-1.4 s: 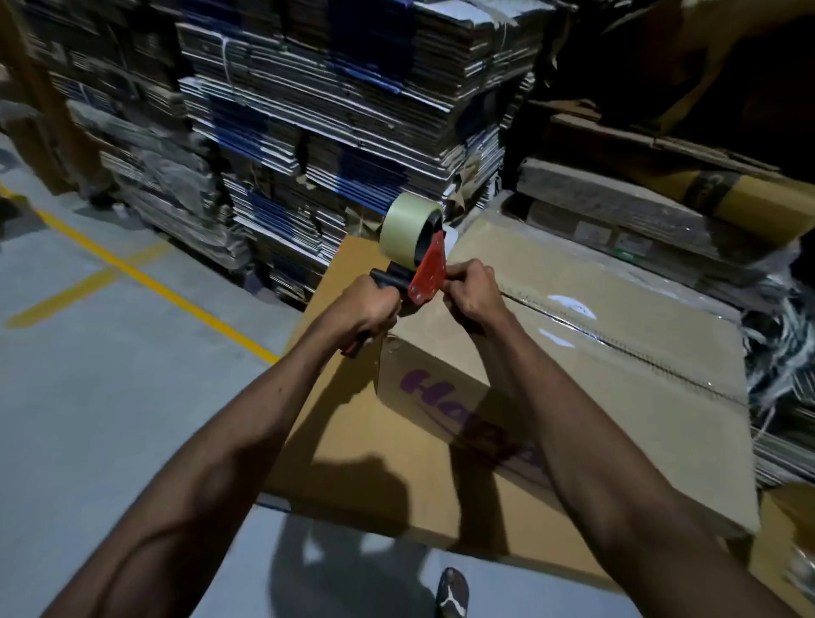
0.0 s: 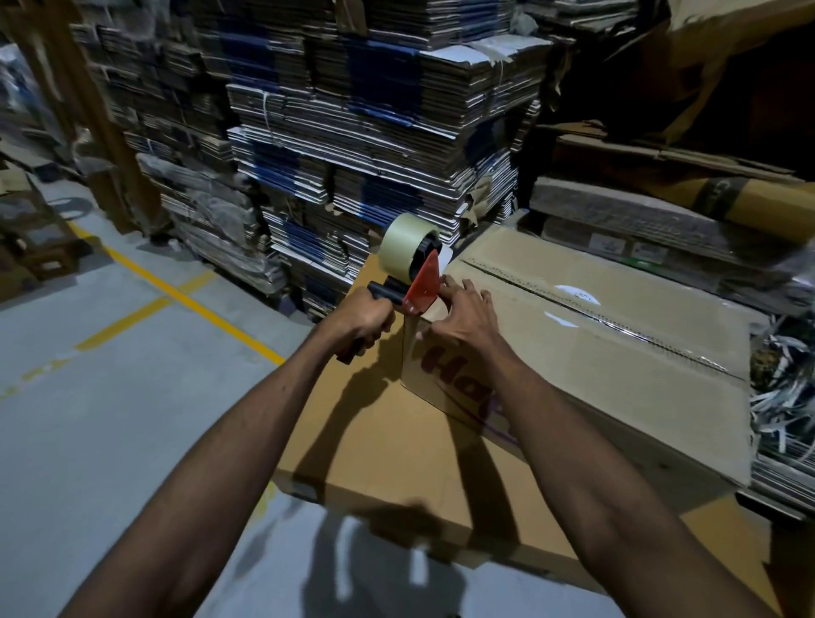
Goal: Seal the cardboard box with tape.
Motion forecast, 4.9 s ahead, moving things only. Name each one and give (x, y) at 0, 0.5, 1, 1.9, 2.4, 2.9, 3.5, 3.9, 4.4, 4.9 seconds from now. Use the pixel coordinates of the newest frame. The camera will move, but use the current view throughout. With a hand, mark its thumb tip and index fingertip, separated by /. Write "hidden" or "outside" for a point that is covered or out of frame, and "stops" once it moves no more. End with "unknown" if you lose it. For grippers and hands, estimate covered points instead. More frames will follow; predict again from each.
red tape dispenser with tape roll: (410, 274) (383, 318) (386, 318) (362, 364) stops
left hand: (383, 315)/(386, 325) (348, 359)/(353, 372) (361, 359)/(360, 365) (373, 394)/(353, 382) (407, 331)/(414, 328) (410, 300)/(409, 298) (445, 260)/(441, 275) (462, 261)/(448, 270) (467, 257)/(451, 275) (467, 256)/(453, 280)
right hand: (415, 335)/(433, 285) (414, 334)/(433, 279) (371, 297)/(423, 273) (415, 310)/(410, 301) (438, 300)/(423, 293) (429, 294)/(418, 295) (444, 254)/(451, 273) (451, 246)/(462, 266) (484, 223)/(490, 239) (490, 216)/(503, 227)

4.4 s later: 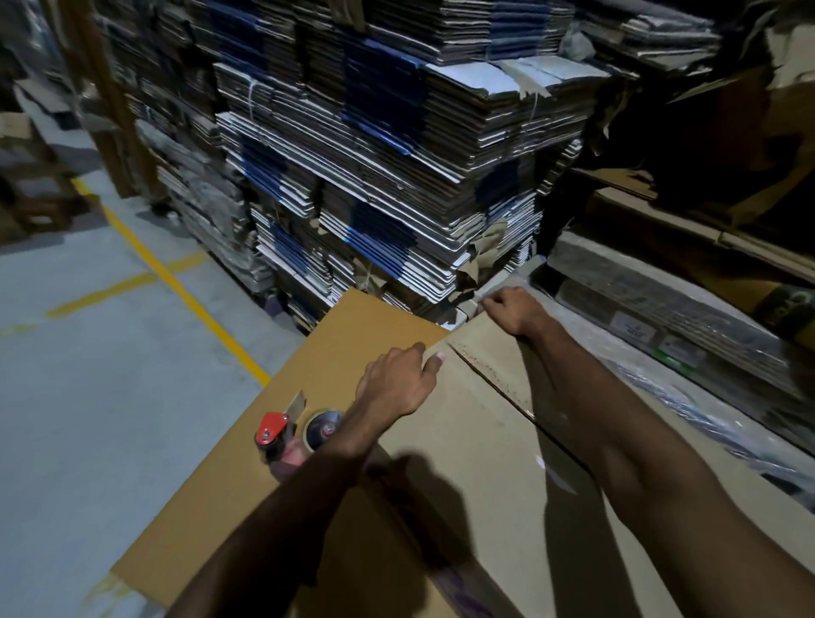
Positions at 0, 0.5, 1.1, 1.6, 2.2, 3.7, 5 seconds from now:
cardboard box with purple lettering: (567, 478) (567, 478) (567, 478) (567, 478) (574, 515) (543, 498) (528, 498)
left hand: (440, 352)/(418, 366) (441, 348)/(420, 371) (424, 368)/(406, 360) (393, 377)/(399, 386) (390, 380)/(398, 396) (409, 538)/(399, 483) (416, 572)/(421, 537)
right hand: (477, 297)/(484, 312) (488, 286)/(505, 299) (423, 332)/(436, 345) (418, 331)/(423, 328) (373, 441)/(415, 370) outside outside

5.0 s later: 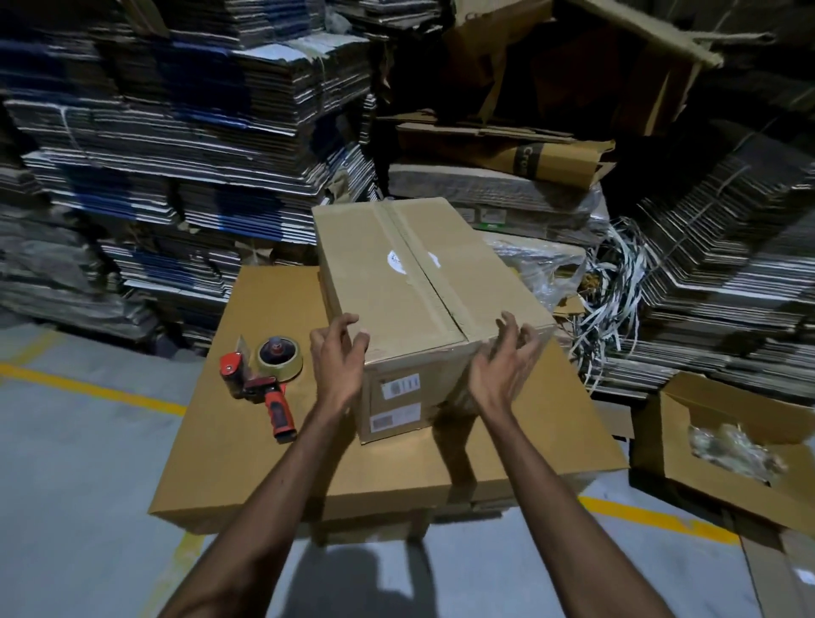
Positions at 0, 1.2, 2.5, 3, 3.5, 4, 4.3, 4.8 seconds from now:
red tape dispenser with tape roll: (262, 380) (262, 380) (262, 380) (258, 378) (249, 349) (220, 278) (259, 253) (296, 210)
left hand: (364, 332)/(359, 317) (389, 308)/(374, 292) (368, 331)/(364, 303) (293, 419)/(242, 396) (259, 367)/(252, 374) (248, 315)/(244, 315) (280, 283)/(269, 291) (330, 223)/(324, 231)
right hand: (479, 348)/(502, 313) (420, 359)/(431, 324) (421, 344)/(423, 316) (378, 351)/(371, 304) (386, 348)/(375, 305) (384, 337)/(389, 322) (361, 295)/(368, 299) (348, 209)/(337, 193)

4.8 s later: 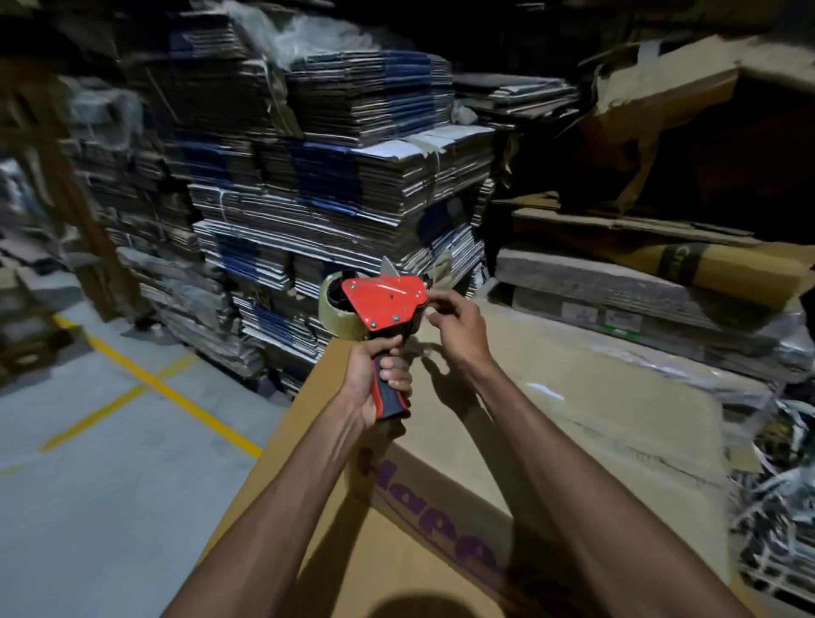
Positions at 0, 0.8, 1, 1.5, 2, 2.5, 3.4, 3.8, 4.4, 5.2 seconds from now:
red tape dispenser with tape roll: (376, 312) (411, 247) (411, 245) (402, 262) (400, 280) (408, 287) (406, 292) (406, 293) (391, 304) (355, 331)
left hand: (404, 342)/(394, 352) (421, 295)/(413, 295) (415, 293)/(414, 291) (397, 313)/(408, 310) (392, 331)/(395, 336) (399, 335)/(404, 338) (396, 339)/(399, 346) (394, 339)/(397, 344) (370, 354)/(372, 354) (331, 388)/(337, 397)
right hand: (431, 320)/(422, 301) (451, 293)/(422, 328) (436, 304)/(428, 309) (449, 284)/(445, 292) (447, 284)/(456, 289) (448, 288)/(458, 296) (449, 294)/(449, 305) (431, 307)/(443, 311) (429, 308)/(444, 311) (423, 322)/(417, 312)

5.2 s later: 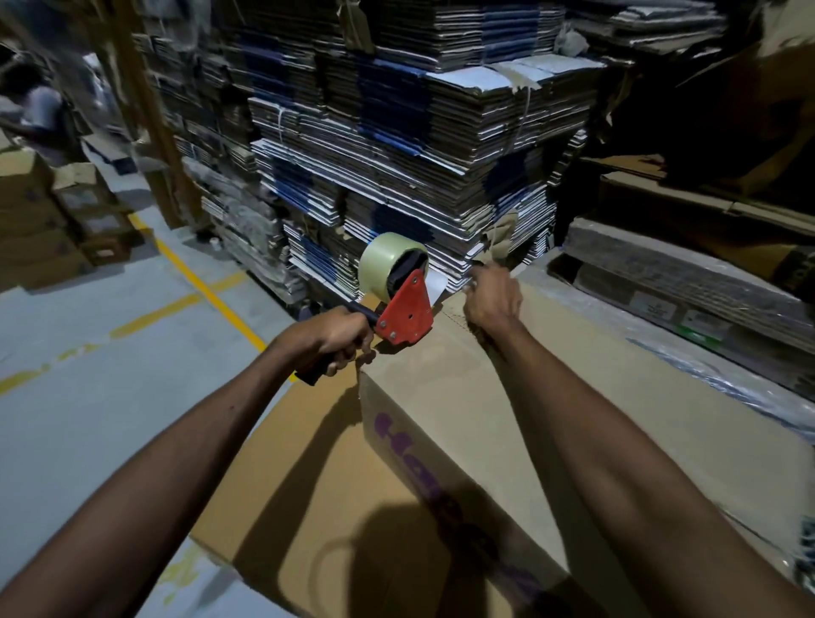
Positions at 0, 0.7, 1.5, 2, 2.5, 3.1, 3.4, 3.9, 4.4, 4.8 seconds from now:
red tape dispenser with tape roll: (396, 296) (388, 299) (363, 318) (339, 339) (339, 359) (351, 354) (346, 364) (318, 403) (324, 407) (328, 404)
left hand: (362, 350)/(367, 361) (333, 349)/(332, 354) (300, 369)/(301, 375) (276, 399)/(270, 406) (279, 416)/(271, 426) (283, 402)/(280, 415) (284, 409)/(281, 423) (261, 448)/(259, 465) (309, 450)/(306, 458) (359, 364)/(371, 378)
right hand: (473, 291)/(467, 279) (419, 334)/(418, 327) (342, 410)/(391, 335) (362, 396)/(397, 329) (319, 366)/(381, 328) (298, 361)/(367, 342) (290, 376)/(355, 360) (318, 402)/(363, 358) (374, 408)/(370, 361) (391, 408)/(373, 361)

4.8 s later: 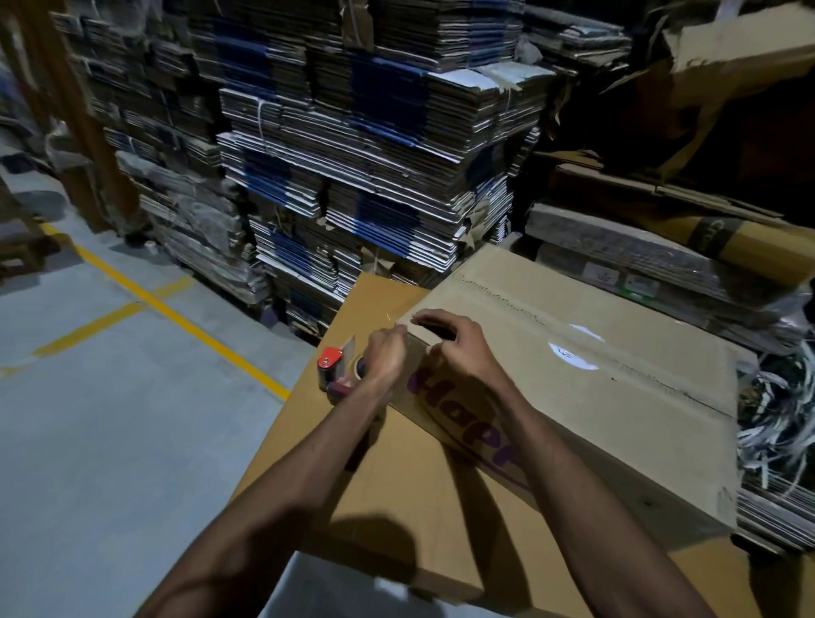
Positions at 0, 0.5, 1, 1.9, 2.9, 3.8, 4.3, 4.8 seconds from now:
cardboard box with purple lettering: (567, 389) (570, 384) (564, 378) (556, 372) (593, 416) (578, 399) stops
left hand: (402, 326)/(412, 338) (407, 312)/(416, 318) (406, 291)/(398, 277) (414, 277)/(419, 283) (415, 327)/(416, 330) (452, 300)/(464, 325) (456, 289)/(475, 306) (463, 279)/(476, 295)
right hand: (438, 358)/(416, 321) (437, 331)/(416, 288) (427, 297)/(420, 267) (420, 274)/(420, 285) (421, 383)/(457, 317) (436, 364)/(445, 330) (460, 295)/(475, 279) (457, 298)/(472, 277)

